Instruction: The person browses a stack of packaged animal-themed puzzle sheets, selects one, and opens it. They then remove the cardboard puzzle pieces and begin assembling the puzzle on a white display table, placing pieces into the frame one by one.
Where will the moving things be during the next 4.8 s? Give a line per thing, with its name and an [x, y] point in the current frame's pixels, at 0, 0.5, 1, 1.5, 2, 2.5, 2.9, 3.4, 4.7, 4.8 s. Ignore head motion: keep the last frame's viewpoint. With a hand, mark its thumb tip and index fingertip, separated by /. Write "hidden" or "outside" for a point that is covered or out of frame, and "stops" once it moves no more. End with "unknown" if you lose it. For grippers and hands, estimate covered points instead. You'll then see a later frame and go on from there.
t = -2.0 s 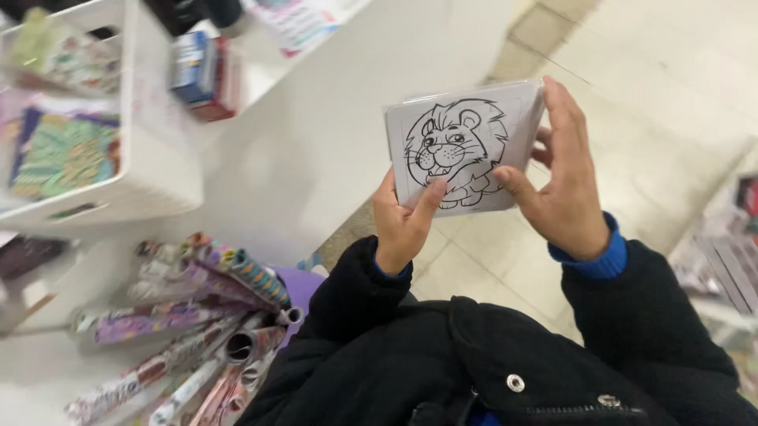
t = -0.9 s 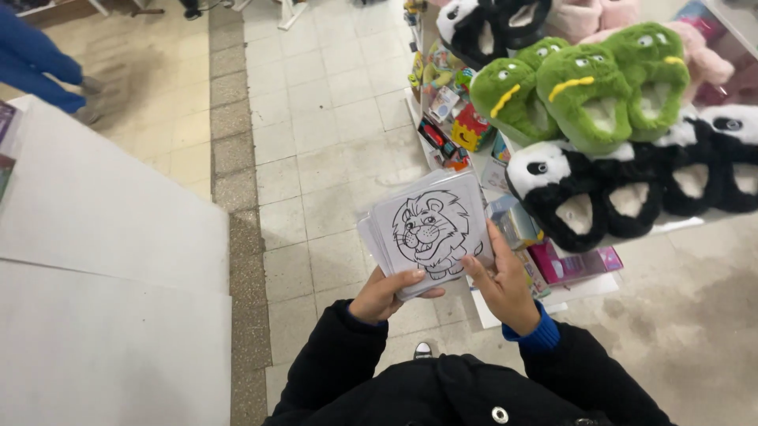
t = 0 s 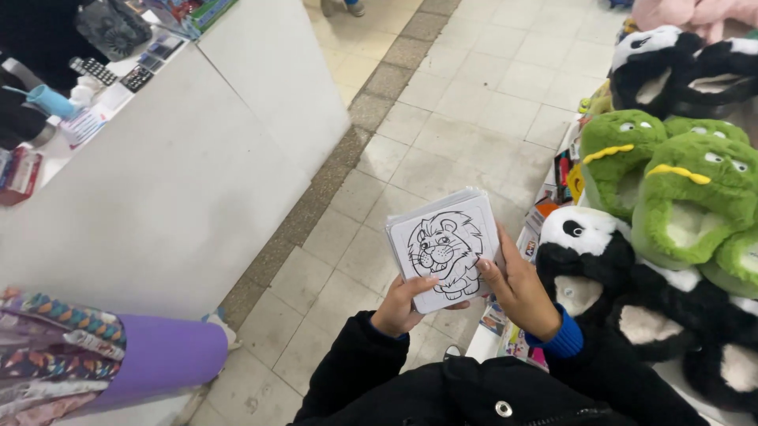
stack of packaged animal puzzles: [444, 250] [428, 259] [417, 287] [478, 297] [485, 303] [470, 291] [476, 291] [474, 296] [467, 290] [470, 289]
pair of green plush slippers: [711, 201] [711, 201] [711, 201] [637, 181] [651, 149] [635, 130] [619, 113] stops
pair of panda plush slippers: [616, 284] [616, 284] [616, 284] [616, 284] [616, 284] [616, 284] [616, 284] [537, 213] [756, 167] [752, 166]
left hand: [432, 278]/[454, 256] [407, 295]/[422, 260] [395, 314]/[410, 284] [446, 319]/[468, 296] [449, 322]/[469, 302] [437, 313]/[456, 291] [443, 311]/[465, 287] [444, 320]/[464, 294] [434, 310]/[456, 286] [436, 306]/[459, 284]
right hand: [481, 261]/[493, 218] [482, 321]/[492, 259] [512, 284]/[525, 245] [573, 187]/[592, 173] [621, 134]/[641, 126] unknown

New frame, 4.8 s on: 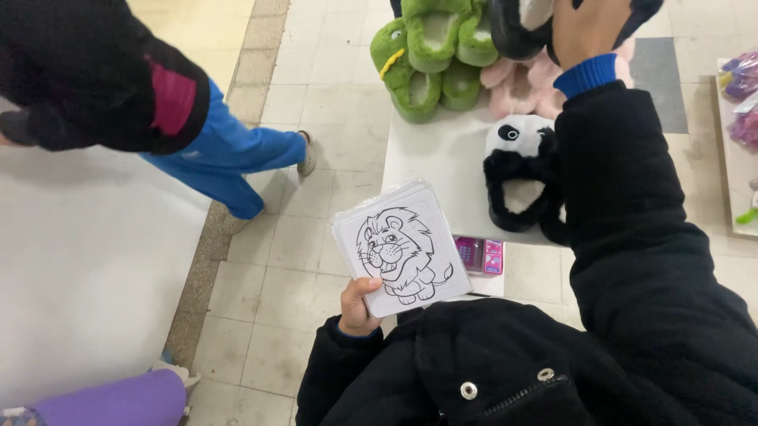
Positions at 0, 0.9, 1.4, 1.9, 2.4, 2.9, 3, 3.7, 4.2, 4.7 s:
stack of packaged animal puzzles: [400, 250] [422, 245] [421, 248] [418, 246] [412, 249] [424, 226] [428, 219] [422, 194] [394, 195] [391, 195]
pair of panda plush slippers: [561, 35] [531, 37] [531, 37] [531, 37] [531, 37] [531, 37] [531, 37] hidden hidden hidden
pair of panda plush slippers: [531, 172] [536, 171] [545, 170] [551, 132] [566, 10] [554, 27] [546, 36] hidden hidden hidden
packaged lion puzzle: hidden hidden hidden hidden hidden hidden hidden [462, 197] [470, 204] [483, 181]
packaged baby elephant puzzle: hidden hidden hidden hidden hidden hidden hidden [409, 194] [395, 195] [430, 203]
left hand: [375, 281]/[390, 249] [393, 271]/[411, 247] [394, 272]/[413, 249] [391, 272]/[409, 245] [385, 275]/[402, 250] [402, 252]/[415, 228] [407, 243]/[421, 224] [404, 203]/[413, 201] [368, 218]/[378, 209] [398, 229]/[397, 211]

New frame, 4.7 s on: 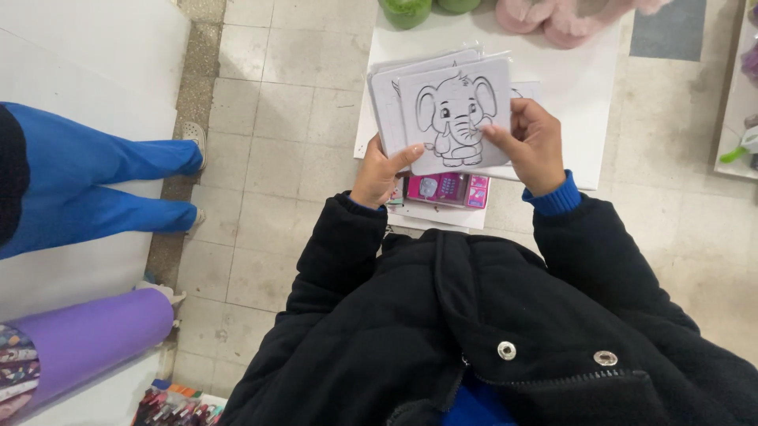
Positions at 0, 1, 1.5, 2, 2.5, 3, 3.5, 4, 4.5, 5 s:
stack of packaged animal puzzles: [409, 104] [415, 109] [391, 102] [402, 100] [371, 95] [410, 112] [392, 104] [391, 102] [397, 112] [391, 108]
packaged baby elephant puzzle: [456, 116] [524, 100] hidden hidden hidden hidden hidden hidden hidden hidden
packaged rabbit puzzle: hidden [460, 134] [512, 129] [530, 106] hidden hidden hidden hidden hidden hidden
packaged dinosaur puzzle: hidden [406, 112] [400, 102] [447, 122] [510, 121] [526, 110] hidden hidden hidden hidden
packaged elephant puzzle: hidden hidden hidden [384, 107] [376, 93] [434, 113] [516, 91] [515, 106] [549, 89] [549, 89]
packaged lion puzzle: hidden hidden hidden hidden hidden hidden [398, 105] [399, 103] [479, 106] [508, 99]
left hand: [416, 145]/[413, 125] [410, 143]/[412, 129] [368, 129]/[381, 121] [403, 144]/[402, 124] [353, 128]/[363, 117] [403, 143]/[406, 129] [366, 131]/[379, 119] [363, 130]/[376, 120] [384, 130]/[398, 126] [366, 132]/[383, 125]
right hand: [485, 128]/[495, 109] [487, 141]/[495, 129] [536, 132]/[570, 111] [469, 142]/[480, 124] [532, 133]/[553, 115] [465, 146]/[481, 124] [540, 118]/[548, 107] [533, 126]/[561, 101] [516, 125]/[533, 103] [544, 115]/[560, 97]

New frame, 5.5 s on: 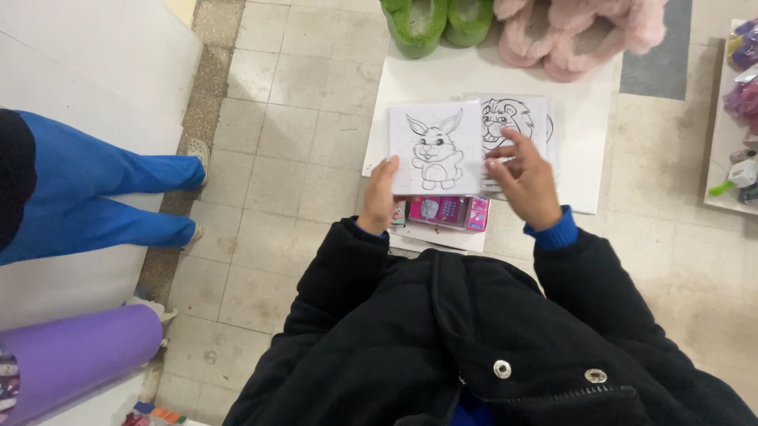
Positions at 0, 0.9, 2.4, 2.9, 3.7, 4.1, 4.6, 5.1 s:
stack of packaged animal puzzles: [435, 148] [411, 126] stops
left hand: [393, 159]/[410, 154] [448, 176]/[435, 129] [449, 171]/[435, 129] stops
right hand: [489, 160]/[505, 133] [458, 195]/[486, 140] [455, 173]/[481, 132] stops

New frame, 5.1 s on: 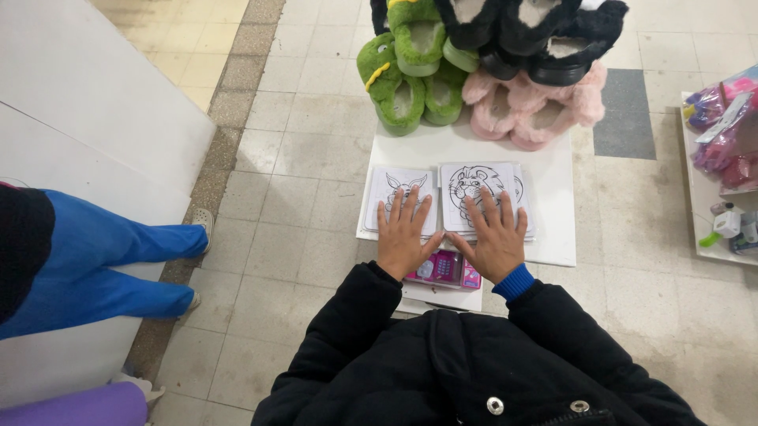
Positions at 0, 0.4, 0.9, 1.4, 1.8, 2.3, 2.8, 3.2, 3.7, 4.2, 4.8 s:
packaged lion puzzle: [478, 196] [467, 198] [434, 196] [437, 191] [401, 216] [361, 259] [388, 274] [397, 283] [401, 274] [393, 273] [381, 279]
left hand: [442, 234]/[427, 198] [440, 233]/[428, 197] [408, 221]/[417, 209] [391, 223]/[377, 204] [376, 232]/[387, 220] [318, 255]/[312, 240] [342, 258]/[343, 251] [367, 277]/[342, 276] [365, 284]/[344, 274] [339, 283]/[339, 279] [318, 282]/[326, 284]
right hand: [449, 237]/[468, 199] [451, 238]/[456, 208] [454, 239]/[448, 209] [475, 222]/[473, 206] [412, 270]/[402, 235] [403, 269]/[386, 223] [392, 240]/[383, 230] [395, 244]/[379, 239] [399, 229]/[388, 237] [399, 215]/[396, 229] [391, 221]/[387, 235]

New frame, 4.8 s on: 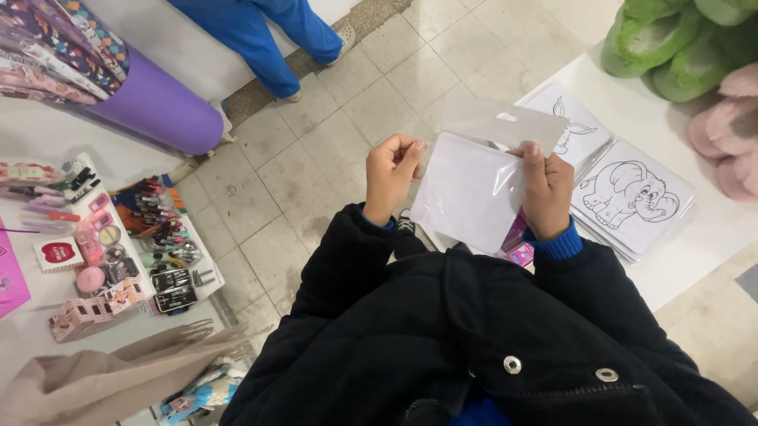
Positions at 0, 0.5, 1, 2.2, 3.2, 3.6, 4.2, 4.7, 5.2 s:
packaged lion puzzle: [471, 187] [500, 173] [529, 169] [562, 154] [565, 149] [564, 148] [561, 144] [559, 146] [601, 154]
left hand: [421, 144]/[423, 151] [446, 172]/[437, 173] [427, 149]/[460, 165] [531, 127]/[544, 124] [537, 114]/[535, 118] [533, 109]/[519, 121] [531, 107]/[520, 114] [532, 104]/[521, 112] [529, 89]/[523, 98]
right hand: [531, 146]/[509, 158] [565, 136]/[543, 148] [554, 145]/[534, 128] [586, 184]/[601, 175] [604, 182]/[623, 175] [598, 181]/[612, 176] [598, 182]/[606, 180] [595, 181]/[600, 175] [632, 186]/[640, 183]

